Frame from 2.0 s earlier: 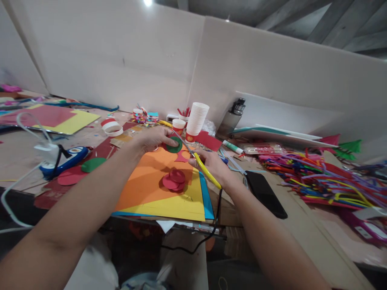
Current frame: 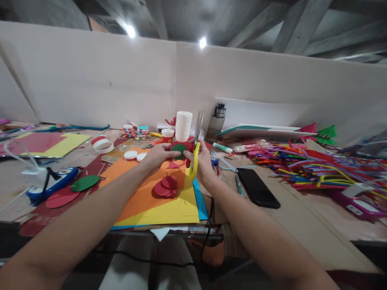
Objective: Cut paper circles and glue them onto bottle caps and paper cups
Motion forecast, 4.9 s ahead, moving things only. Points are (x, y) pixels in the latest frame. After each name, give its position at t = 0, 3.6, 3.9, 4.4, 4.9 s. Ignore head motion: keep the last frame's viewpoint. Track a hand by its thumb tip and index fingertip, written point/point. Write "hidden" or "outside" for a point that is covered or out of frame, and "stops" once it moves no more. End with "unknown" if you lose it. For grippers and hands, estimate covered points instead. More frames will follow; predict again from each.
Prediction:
yellow-handled scissors: (197, 147) hidden (186, 156) stops
small green paper circle: (179, 150) (168, 143) stops
red paper circle: (182, 146) (165, 137) (167, 137) (165, 137) (164, 138)
left hand: (182, 154)/(181, 150) (172, 142)/(170, 139) (174, 143)/(172, 141) stops

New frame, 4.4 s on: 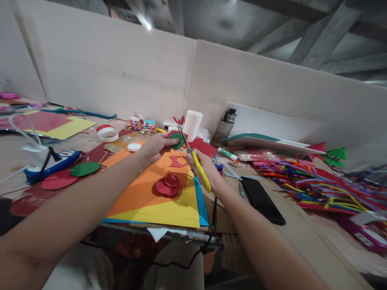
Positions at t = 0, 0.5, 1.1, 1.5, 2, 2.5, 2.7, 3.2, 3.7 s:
yellow-handled scissors: (194, 155) (193, 156) (192, 159) (190, 161) (189, 162) (192, 162) (204, 151) (199, 153) (208, 148)
small green paper circle: (177, 141) (175, 142) (172, 143) (169, 146) (166, 148) (166, 145) (166, 143) (182, 156) (186, 152)
red paper circle: (174, 134) (173, 134) (171, 136) hidden hidden hidden (170, 141) (183, 155) (191, 154)
left hand: (182, 141)/(180, 138) (181, 143)/(180, 141) (176, 146)/(176, 144) (172, 150)/(173, 147) (169, 152)/(172, 149) (168, 149)/(170, 146) (168, 146)/(169, 144) (186, 165)/(186, 160) (193, 151)/(188, 152)
right hand: (185, 154)/(192, 163) (184, 156)/(190, 164) (182, 158)/(186, 164) (180, 161)/(186, 168) (177, 164)/(186, 170) (184, 163)/(185, 163) (191, 152)/(196, 153) (185, 154)/(192, 147) (193, 147)/(200, 144)

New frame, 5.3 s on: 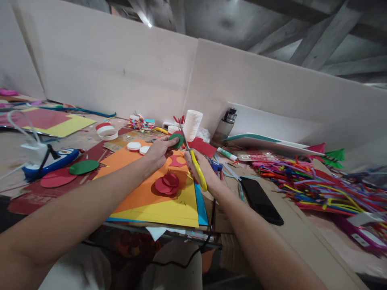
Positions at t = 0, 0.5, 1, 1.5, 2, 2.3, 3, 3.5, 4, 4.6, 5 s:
small green paper circle: (176, 141) (176, 141) (175, 141) (177, 143) (176, 144) (174, 144) (172, 145) (168, 147) (180, 158) (180, 142) (179, 140)
left hand: (183, 138)/(178, 139) (182, 139)/(177, 139) (182, 140)/(177, 139) (183, 141)/(180, 141) (181, 143)/(179, 144) (179, 144)/(178, 143) (177, 146)/(175, 146) (172, 150)/(170, 149) (183, 162)/(183, 159) (186, 140)/(183, 139) (183, 138)/(180, 137)

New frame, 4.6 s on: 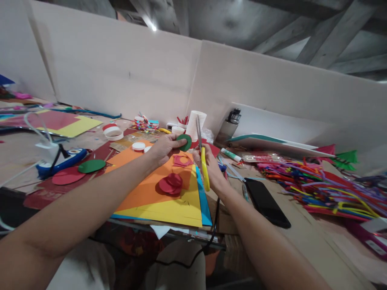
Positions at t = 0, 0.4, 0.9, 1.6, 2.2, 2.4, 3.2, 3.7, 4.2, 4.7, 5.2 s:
yellow-handled scissors: (203, 151) (194, 154) (194, 155) (194, 157) (190, 158) (189, 159) (197, 167) (200, 169) (204, 164) (198, 165) (192, 168)
small green paper circle: (184, 143) (182, 141) (181, 141) (179, 142) (178, 143) (177, 144) (178, 158) (173, 173) (173, 144) (176, 144) (173, 141)
red paper scrap with curved cutouts: (182, 161) (182, 161) (182, 161) (182, 161) (182, 161) (182, 161) (182, 161) (182, 161) (182, 161) (182, 161) (175, 171)
left hand: (189, 141)/(187, 139) (187, 139)/(184, 137) (188, 139)/(185, 137) (186, 141)/(182, 140) (184, 143)/(183, 143) (183, 144)/(181, 144) (181, 160)/(181, 157) (175, 174)/(176, 172) (176, 142)/(172, 144) (179, 141)/(175, 144) (174, 136)/(171, 140)
right hand: (191, 153)/(193, 147) (188, 155)/(191, 159) (188, 155)/(192, 160) (189, 156)/(196, 163) (188, 157)/(193, 163) (187, 157)/(192, 164) unknown

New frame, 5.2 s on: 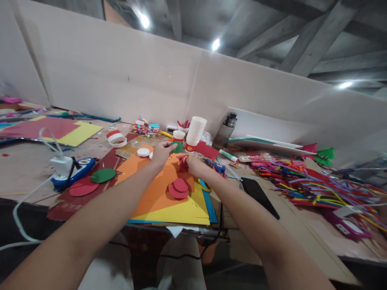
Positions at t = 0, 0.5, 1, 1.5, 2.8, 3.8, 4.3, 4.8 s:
small green paper circle: (177, 147) (170, 142) (166, 138) (162, 134) (175, 145) (190, 154) (193, 154) (194, 155)
red paper scrap with curved cutouts: (184, 178) (179, 199) hidden hidden hidden hidden hidden hidden
red rectangular paper sheet: (207, 151) (207, 151) (207, 151) (207, 151) (208, 148) (198, 141) stops
left hand: (179, 144)/(176, 146) (172, 138)/(168, 141) (169, 133)/(163, 137) (162, 131)/(159, 134) (179, 142)/(174, 144) (191, 152)/(186, 151) (195, 153)/(190, 153) (195, 154)/(193, 154)

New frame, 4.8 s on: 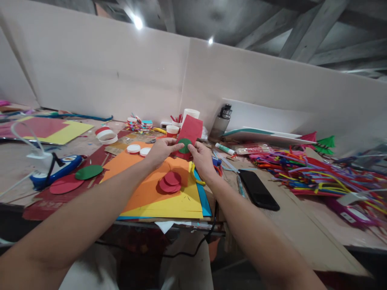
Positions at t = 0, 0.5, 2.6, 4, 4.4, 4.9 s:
yellow-handled scissors: (193, 168) (193, 168) (195, 144) (190, 152) stops
small green paper circle: (185, 146) (183, 147) (169, 133) (171, 136) stops
red rectangular paper sheet: (189, 134) (187, 136) (169, 123) (172, 127) stops
left hand: (186, 145)/(184, 146) (186, 145)/(182, 148) (172, 130)/(171, 130) (174, 133)/(172, 131) (176, 136)/(175, 133) (175, 136)/(174, 134)
right hand: (187, 144)/(188, 150) (185, 145)/(189, 152) (188, 153)/(190, 138) (182, 153)/(187, 157) stops

